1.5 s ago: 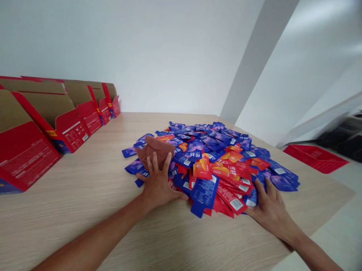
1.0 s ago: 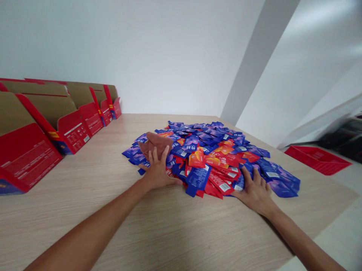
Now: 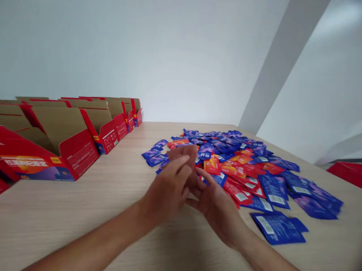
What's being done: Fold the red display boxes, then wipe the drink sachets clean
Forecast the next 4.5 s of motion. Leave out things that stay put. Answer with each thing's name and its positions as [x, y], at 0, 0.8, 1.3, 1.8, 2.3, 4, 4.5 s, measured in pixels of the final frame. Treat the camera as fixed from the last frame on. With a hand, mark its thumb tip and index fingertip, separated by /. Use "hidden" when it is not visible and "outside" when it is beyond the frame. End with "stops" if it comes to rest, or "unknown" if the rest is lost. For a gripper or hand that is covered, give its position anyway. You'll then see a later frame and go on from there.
brown cloth: [186, 162] [194, 196] [185, 202] [130, 257] [119, 217] [128, 264] [137, 237]
blue drink sachet: [278, 227] [278, 227] [251, 220] [217, 211] [160, 216] [191, 247] [176, 206]
left hand: [181, 182]/[192, 173] [200, 225]/[183, 179] [190, 189]/[185, 181] [105, 231]/[103, 218] [95, 208]/[99, 199] unknown
right hand: [205, 181]/[190, 169] [262, 231]/[257, 214] unknown

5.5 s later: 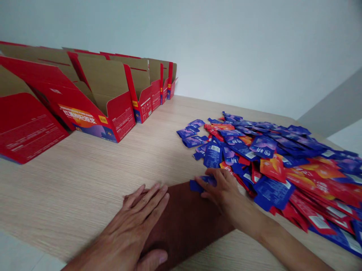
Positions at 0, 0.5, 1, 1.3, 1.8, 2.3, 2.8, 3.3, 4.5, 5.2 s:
blue drink sachet: [205, 184] [224, 188] [181, 205] [195, 185] [212, 179] [183, 199] [177, 157] [141, 139] [147, 140] [147, 140]
blue drink sachet: [187, 132] [187, 132] [187, 132] [187, 132] [187, 132] [187, 132] [187, 132] [187, 132] [183, 187] [186, 195]
left hand: [159, 250]/[169, 199] [158, 246]/[168, 198] [160, 247]/[167, 195] [161, 245]/[168, 194] [158, 246]/[167, 197] [159, 243]/[166, 195] [159, 247]/[167, 197] [145, 215]/[168, 197] [162, 246]/[164, 191] [159, 243]/[163, 193]
right hand: [204, 193]/[194, 180] [221, 181]/[208, 171] [179, 220]/[174, 199] [195, 193]/[190, 181] [223, 185]/[209, 175] [188, 217]/[176, 199] [178, 164]/[175, 157] [145, 145]/[142, 135] [180, 171]/[164, 164] [187, 205]/[175, 193]

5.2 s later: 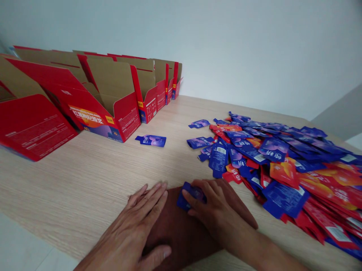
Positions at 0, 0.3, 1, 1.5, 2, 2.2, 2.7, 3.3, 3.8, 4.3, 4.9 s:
blue drink sachet: [191, 197] [195, 186] [206, 181] [214, 178] [181, 219] [181, 215] [203, 186] [179, 221] [198, 219] [166, 169] [148, 151]
blue drink sachet: [199, 142] [199, 142] [199, 142] [199, 142] [199, 142] [199, 142] [199, 142] [199, 142] [199, 142] [195, 143] [183, 143]
left hand: [163, 245]/[168, 194] [161, 236]/[170, 192] [164, 239]/[170, 196] [163, 237]/[169, 193] [163, 239]/[171, 194] [164, 240]/[170, 194] [163, 236]/[171, 193] [172, 210]/[181, 185] [187, 238]/[195, 218] [160, 180]/[162, 174] [147, 157]/[149, 153]
right hand: [192, 208]/[180, 194] [193, 197]/[186, 181] unknown

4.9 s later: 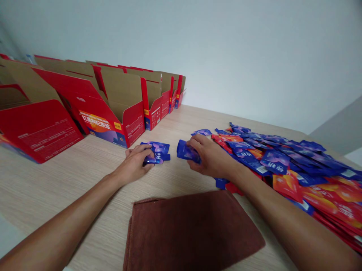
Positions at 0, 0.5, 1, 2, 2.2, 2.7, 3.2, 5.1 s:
blue drink sachet: [188, 151] [180, 234] [211, 196] [194, 212] [207, 199] [214, 189] [192, 235] [163, 138]
left hand: [152, 164]/[154, 159] [164, 242]/[154, 260] [164, 242]/[154, 262] [162, 242]/[154, 262] [162, 241]/[153, 262] [163, 240]/[156, 255] [174, 250]/[195, 236] [204, 137]/[200, 132]
right hand: [189, 162]/[185, 150] [183, 255]/[175, 227] [219, 206]/[207, 190] [202, 221]/[183, 210] [212, 207]/[197, 198] [231, 202]/[213, 192] [203, 218]/[193, 200] [207, 230]/[208, 229]

